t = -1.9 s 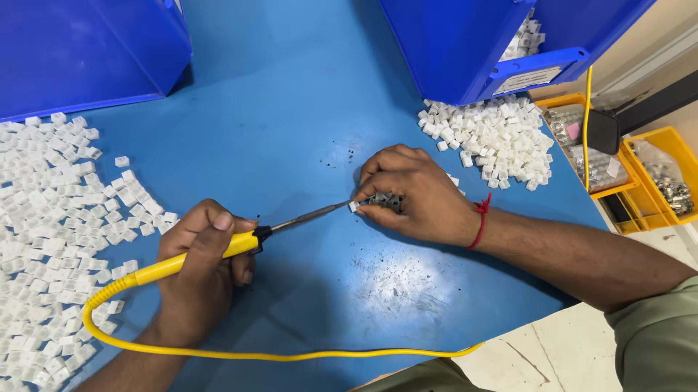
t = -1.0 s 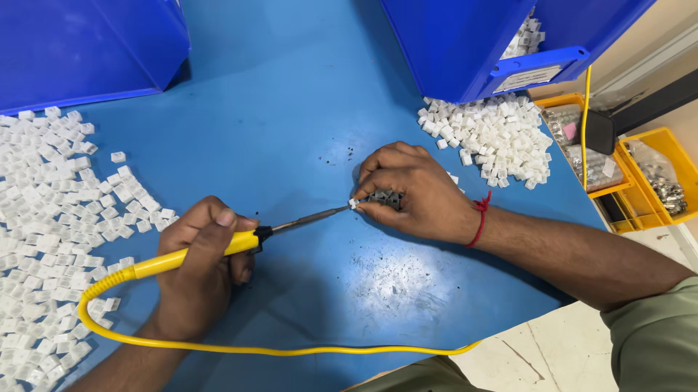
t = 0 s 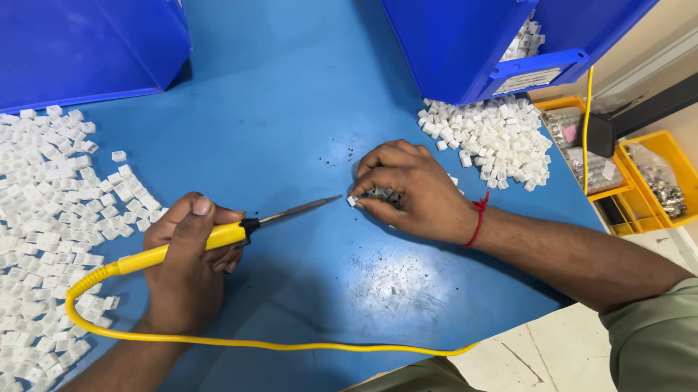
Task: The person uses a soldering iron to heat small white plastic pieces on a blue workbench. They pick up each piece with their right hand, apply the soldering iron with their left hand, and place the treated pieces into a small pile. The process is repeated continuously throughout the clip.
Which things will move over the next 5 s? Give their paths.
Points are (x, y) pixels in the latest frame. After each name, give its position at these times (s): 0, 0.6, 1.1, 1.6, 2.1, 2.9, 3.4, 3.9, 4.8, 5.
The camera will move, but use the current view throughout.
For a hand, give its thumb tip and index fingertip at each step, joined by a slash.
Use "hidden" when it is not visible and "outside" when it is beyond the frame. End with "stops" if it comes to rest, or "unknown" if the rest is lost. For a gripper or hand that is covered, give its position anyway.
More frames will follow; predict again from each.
yellow soldering iron: (228, 234) (240, 236) (236, 232) (226, 226) (226, 226) (250, 232) (247, 229) (238, 228) (250, 232) (251, 234)
small white plastic piece: (352, 200) (353, 200) (352, 200) (320, 181) stops
small white plastic piece: hidden hidden hidden (366, 187) (356, 195) stops
left hand: (202, 206)/(232, 224) (220, 207)/(248, 227) (217, 205)/(244, 225) (201, 200)/(232, 216) (199, 200)/(231, 216) (235, 206)/(262, 223) (226, 204)/(257, 221) (212, 199)/(249, 217) (231, 205)/(262, 223) (233, 206)/(264, 224)
right hand: (361, 209)/(357, 198) (361, 209)/(359, 199) (361, 210)/(361, 196) (379, 202)/(370, 179) (362, 207)/(370, 195) (369, 205)/(367, 199) (367, 207)/(370, 199) (364, 209)/(369, 198) (369, 207)/(365, 198) (370, 208)/(366, 199)

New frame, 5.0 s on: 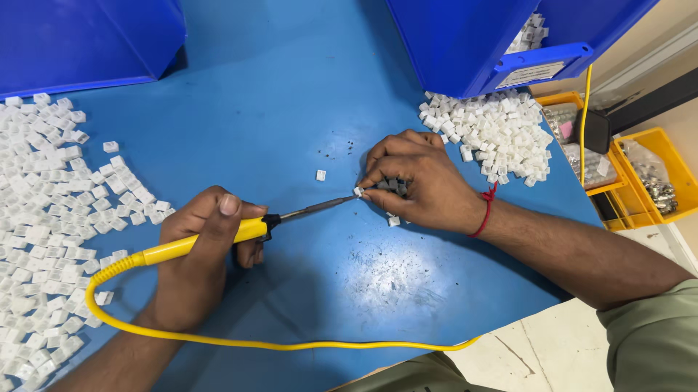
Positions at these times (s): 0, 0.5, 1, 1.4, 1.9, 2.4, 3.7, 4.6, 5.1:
yellow soldering iron: (249, 229) (221, 217) (225, 215) (239, 223) (253, 226) (246, 224) (220, 209) (243, 227) (233, 223)
small white plastic piece: (358, 191) (324, 166) (315, 147) stops
left hand: (231, 200)/(262, 218) (181, 188)/(227, 207) (186, 187)/(233, 207) (215, 197)/(249, 214) (241, 202)/(266, 216) (227, 199)/(258, 214) (178, 185)/(223, 196) (223, 199)/(256, 218) (207, 191)/(245, 211)
right hand: (370, 203)/(366, 194) (363, 216)/(357, 185) (376, 198)/(366, 191) (370, 204)/(365, 193) (371, 200)/(367, 192) (368, 202)/(369, 190) (367, 201)/(351, 188) (367, 200)/(363, 191) (365, 202)/(363, 187)

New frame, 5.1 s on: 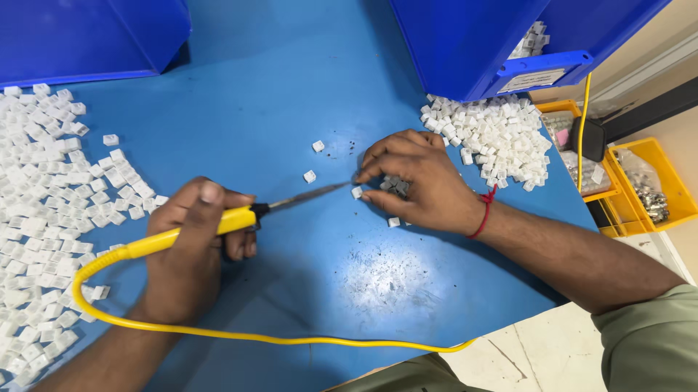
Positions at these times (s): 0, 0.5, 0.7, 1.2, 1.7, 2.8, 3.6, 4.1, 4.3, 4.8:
yellow soldering iron: (237, 219) (221, 208) (222, 209) (224, 210) (244, 222) (240, 218) (246, 222) (254, 225) (256, 226) (228, 211)
small white plastic piece: (357, 193) (329, 174) stops
small white plastic piece: (394, 222) (394, 222) (384, 208) (362, 196) (363, 195) (362, 194) (363, 195) (363, 195) (364, 194) (342, 183)
left hand: (212, 187)/(248, 208) (181, 177)/(229, 198) (183, 178)/(231, 198) (183, 181)/(231, 199) (223, 194)/(255, 212) (214, 188)/(251, 207) (224, 194)/(259, 212) (236, 199)/(267, 215) (240, 201)/(269, 219) (193, 180)/(238, 202)
right hand: (368, 202)/(366, 187) (398, 237)/(376, 199) (393, 216)/(380, 198) (366, 211)/(370, 194) (372, 203)/(368, 192) (369, 205)/(371, 190) (372, 202)/(369, 193) (373, 204)/(369, 193) (373, 204)/(369, 193) (371, 217)/(362, 182)

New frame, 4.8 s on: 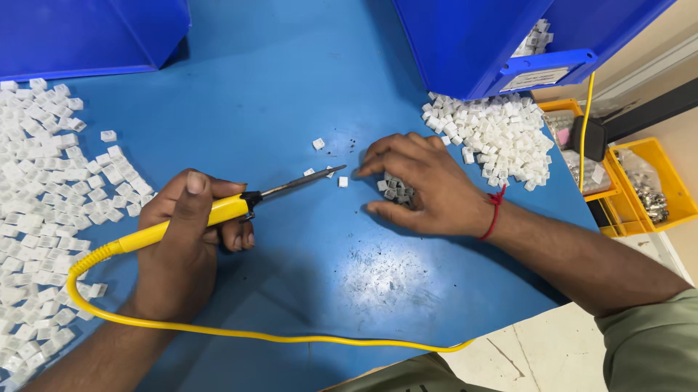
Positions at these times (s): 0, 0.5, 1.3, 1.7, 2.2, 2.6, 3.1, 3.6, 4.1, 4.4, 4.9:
yellow soldering iron: (229, 208) (234, 207) (252, 223) (252, 223) (231, 211) (238, 215) (252, 223) (253, 224) (228, 206) stops
small white plastic piece: (382, 185) (371, 187) (363, 193) (363, 193) (361, 195) (362, 195) (363, 194) (363, 194) (327, 195) stops
left hand: (193, 176)/(238, 199) (202, 175)/(245, 198) (237, 197)/(263, 215) (236, 194)/(265, 215) (203, 179)/(242, 202) (212, 185)/(249, 205) (236, 197)/(262, 213) (237, 197)/(263, 217) (192, 177)/(236, 196) stops
right hand: (373, 215)/(365, 180) (377, 198)/(376, 186) (371, 202)/(367, 191) (371, 203)/(369, 191) (368, 207)/(372, 196) (371, 206)/(367, 195) (372, 203)/(374, 195) (374, 202)/(371, 195) (379, 206)/(365, 172) (394, 200)/(384, 179) (390, 202)/(379, 187)

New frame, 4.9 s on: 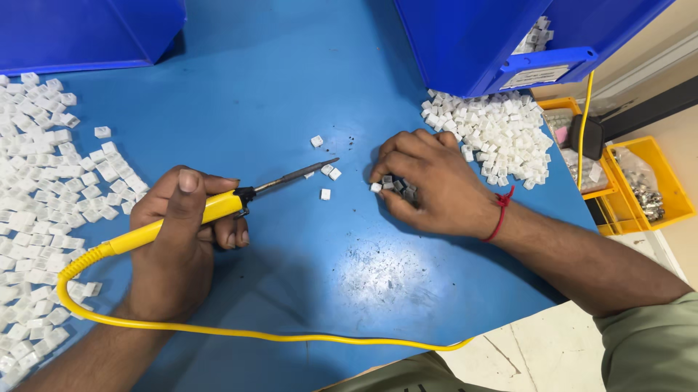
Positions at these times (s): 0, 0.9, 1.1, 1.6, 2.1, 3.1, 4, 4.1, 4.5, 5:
yellow soldering iron: (222, 204) (241, 219) (243, 219) (228, 209) (227, 208) (241, 221) (224, 210) stops
small white plastic piece: (376, 187) (357, 191) (358, 191) (358, 193) (354, 196) (357, 193) (338, 181) stops
left hand: (187, 175)/(232, 194) (222, 189)/(253, 209) (224, 189)/(255, 209) (198, 177)/(238, 198) (195, 177)/(239, 198) (222, 190)/(254, 210) (191, 176)/(236, 198) stops
right hand: (387, 199)/(377, 184) (367, 203)/(364, 192) (367, 201)/(365, 192) (364, 207)/(367, 189) (364, 208)/(361, 193) (366, 204)/(364, 195) (374, 212)/(364, 185) (388, 201)/(378, 178) (380, 192)/(383, 184) (373, 205)/(371, 183)

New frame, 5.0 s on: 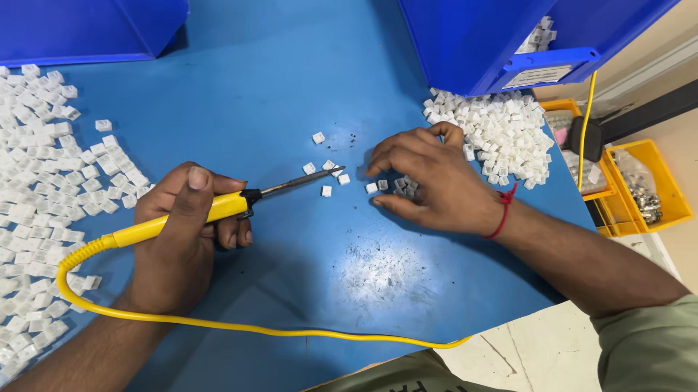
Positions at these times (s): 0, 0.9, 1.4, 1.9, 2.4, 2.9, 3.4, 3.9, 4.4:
yellow soldering iron: (229, 204) (230, 206) (245, 220) (250, 219) (239, 214) (226, 208) (237, 215) (249, 220) (240, 218)
left hand: (197, 173)/(239, 195) (202, 174)/(241, 196) (223, 191)/(256, 210) (233, 195)/(262, 211) (217, 186)/(252, 205) (197, 177)/(239, 198) (213, 185)/(250, 206) (236, 195)/(259, 211) (218, 187)/(254, 207)
right hand: (376, 203)/(375, 182) (367, 207)/(364, 189) (373, 202)/(370, 194) (375, 202)/(371, 194) (370, 205)/(375, 193) (369, 204)/(372, 196) stops

